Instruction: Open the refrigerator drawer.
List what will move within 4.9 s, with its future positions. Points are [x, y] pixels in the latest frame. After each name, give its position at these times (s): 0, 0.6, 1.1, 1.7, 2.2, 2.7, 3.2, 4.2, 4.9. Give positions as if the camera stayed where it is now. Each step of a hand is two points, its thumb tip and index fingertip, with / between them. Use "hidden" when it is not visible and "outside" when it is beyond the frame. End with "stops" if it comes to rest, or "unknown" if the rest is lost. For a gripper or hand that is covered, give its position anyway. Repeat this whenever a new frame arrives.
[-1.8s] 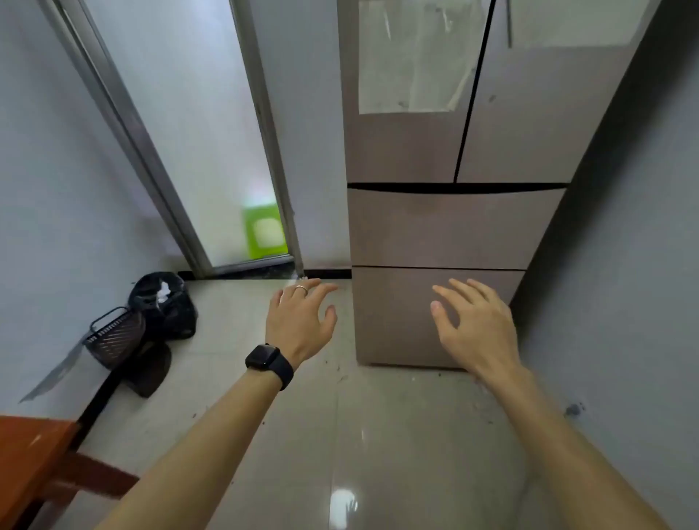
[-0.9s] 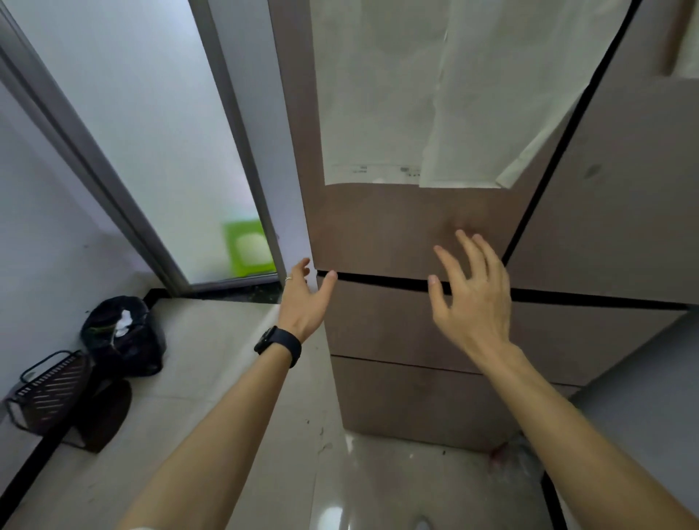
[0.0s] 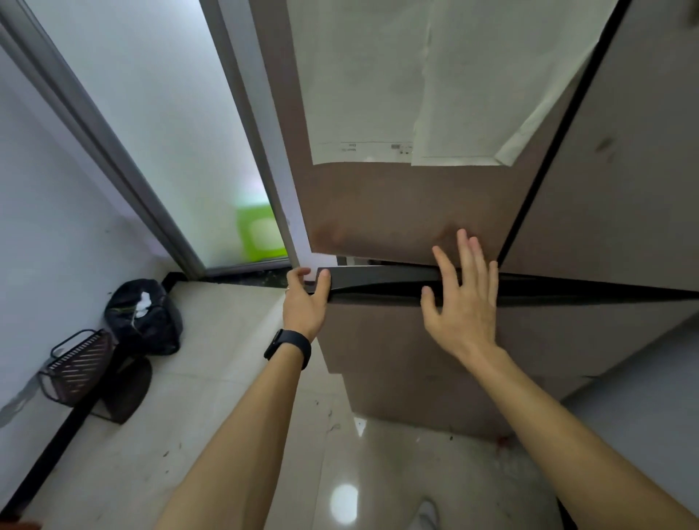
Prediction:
brown refrigerator compartment door: [486, 344] [497, 448] outside outside outside stops
clear plastic refrigerator drawer: hidden [466, 299] [466, 299] [466, 299] [466, 299] [466, 299] [465, 291] [475, 335] [476, 351]
left hand: [325, 271]/[314, 274] [400, 489]/[381, 486] [639, 429]/[694, 395] outside [581, 390]/[610, 350] [424, 267]/[437, 225] [428, 254]/[438, 229] [430, 255]/[439, 227] [408, 265]/[435, 226]
right hand: [431, 287]/[440, 249] [438, 456]/[517, 441] outside outside outside [482, 335]/[482, 324] [476, 274]/[468, 276] [473, 332]/[470, 340] [467, 377]/[464, 381]

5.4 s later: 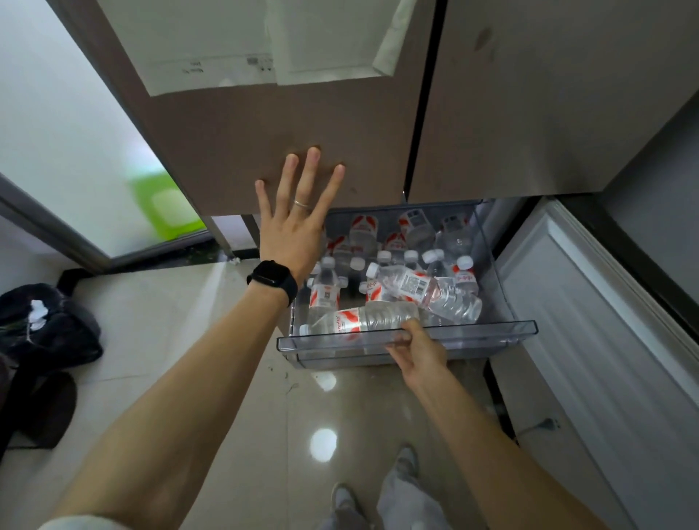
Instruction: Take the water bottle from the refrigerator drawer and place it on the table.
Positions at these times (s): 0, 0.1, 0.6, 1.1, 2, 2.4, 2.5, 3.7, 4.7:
water bottle with red label: [363, 320] [363, 320] [363, 320] [355, 321] [367, 301] [395, 282] [398, 280] outside hidden
water bottle with red label: [428, 291] [428, 291] [428, 291] [423, 288] [433, 285] [469, 286] [478, 288] [173, 415] outside
left hand: [292, 225]/[331, 166] [294, 221]/[330, 166] [330, 245]/[341, 192] [316, 327]/[328, 306] [356, 314]/[355, 276] [402, 282]/[381, 242] [412, 275]/[385, 245] [50, 506]/outside unknown
right hand: [399, 325]/[398, 330] [397, 327]/[396, 331] [394, 338]/[396, 347] [378, 285]/[391, 264] [404, 288]/[408, 260] [450, 291]/[464, 263] [459, 291]/[475, 266] [145, 454]/[133, 393] outside

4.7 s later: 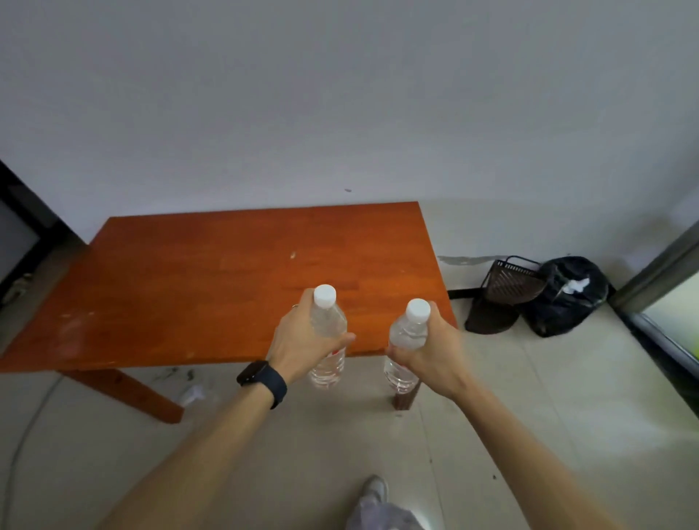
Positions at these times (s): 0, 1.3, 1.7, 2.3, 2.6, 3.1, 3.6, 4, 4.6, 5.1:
water bottle with red label: [327, 337] [344, 186] stops
water bottle with red label: [406, 346] [378, 186] [382, 190] [359, 181] stops
left hand: [356, 333]/[328, 299] [356, 184]/[347, 173] [354, 192]/[343, 175] [346, 187]/[336, 178] [344, 188]/[335, 179] [341, 208]/[332, 206] [406, 247]/[409, 247] [650, 410]/[669, 407] unknown
right hand: [388, 350]/[408, 318] [368, 188]/[377, 173] [367, 197]/[385, 190] [350, 190]/[359, 178] [349, 192]/[358, 178] [364, 201]/[375, 195] [443, 254]/[445, 254] outside unknown

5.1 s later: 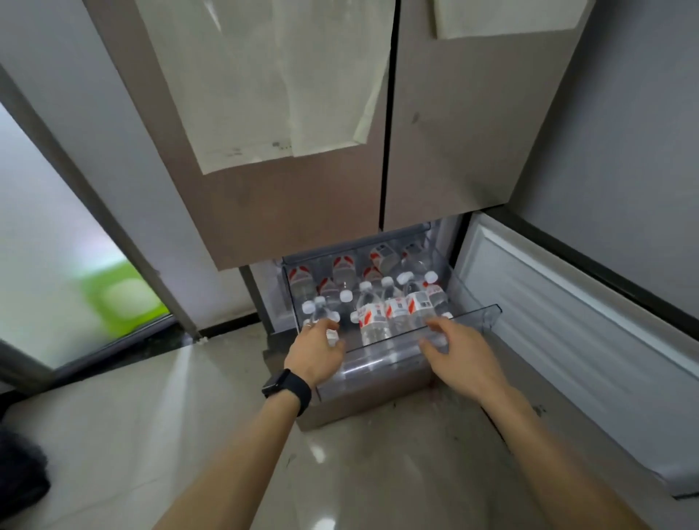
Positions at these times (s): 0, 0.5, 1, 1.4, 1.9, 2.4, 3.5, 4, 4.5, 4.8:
water bottle with red label: [325, 321] [325, 317] [330, 315] [346, 311] [344, 309] [208, 463] hidden hidden hidden hidden
water bottle with red label: [372, 319] [371, 312] [374, 308] [381, 300] [381, 302] [282, 381] hidden hidden hidden hidden
left hand: [342, 339]/[338, 325] [342, 319]/[315, 314] [351, 316]/[319, 306] [361, 320]/[346, 297] [361, 319]/[345, 296] [245, 456]/[183, 431] unknown
right hand: [421, 340]/[424, 322] [362, 308]/[381, 295] [362, 306]/[376, 286] [377, 316]/[373, 285] [376, 322]/[371, 293] [282, 421]/[263, 357] unknown

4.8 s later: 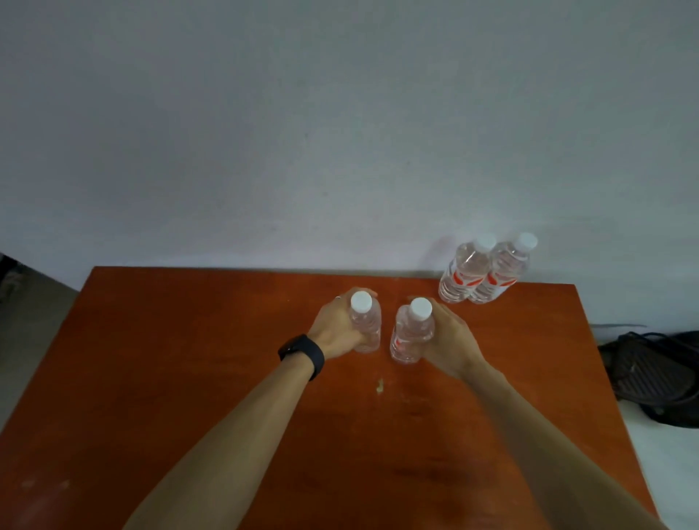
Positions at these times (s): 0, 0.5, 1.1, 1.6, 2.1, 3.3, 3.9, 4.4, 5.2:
water bottle with red label: [365, 321] [373, 300] [391, 262] [400, 259] [399, 260] [405, 278] stops
water bottle with red label: [412, 330] [423, 305] [420, 265] [428, 263] [431, 262] [438, 280] stops
left hand: [377, 339]/[373, 298] [386, 316]/[374, 276] [406, 272]/[394, 241] [417, 270]/[404, 237] [415, 272]/[400, 238] [551, 471]/[557, 439] unknown
right hand: [401, 349]/[409, 300] [416, 314]/[424, 279] [418, 251]/[428, 233] [431, 243]/[441, 237] [432, 243]/[441, 235] outside unknown

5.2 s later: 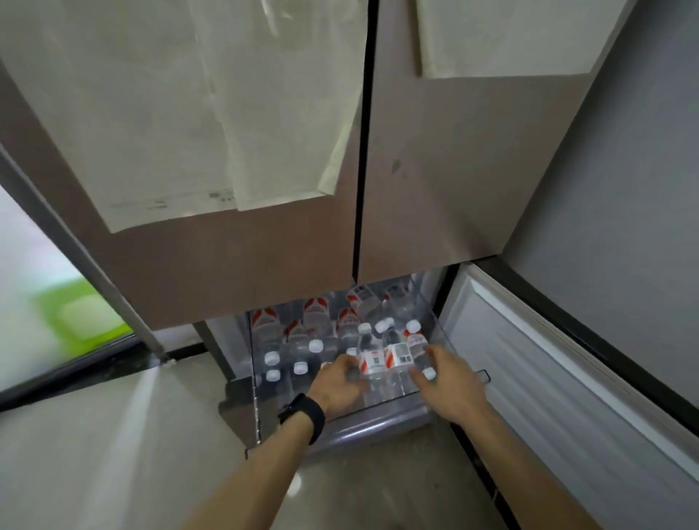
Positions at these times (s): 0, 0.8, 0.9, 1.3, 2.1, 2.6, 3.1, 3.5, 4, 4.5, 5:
water bottle with red label: [371, 358] [350, 363] [346, 363] [339, 369] [316, 369] outside hidden hidden hidden hidden hidden
water bottle with red label: [398, 354] [396, 352] [398, 349] [406, 362] [396, 348] outside hidden hidden hidden hidden hidden
left hand: [367, 381]/[360, 366] [369, 375]/[340, 345] [366, 379]/[339, 344] [368, 383]/[339, 352] [337, 366]/[309, 348] outside unknown
right hand: [411, 370]/[419, 354] [387, 361]/[409, 336] [390, 360]/[406, 340] [405, 382]/[395, 352] [384, 364]/[388, 330] outside unknown

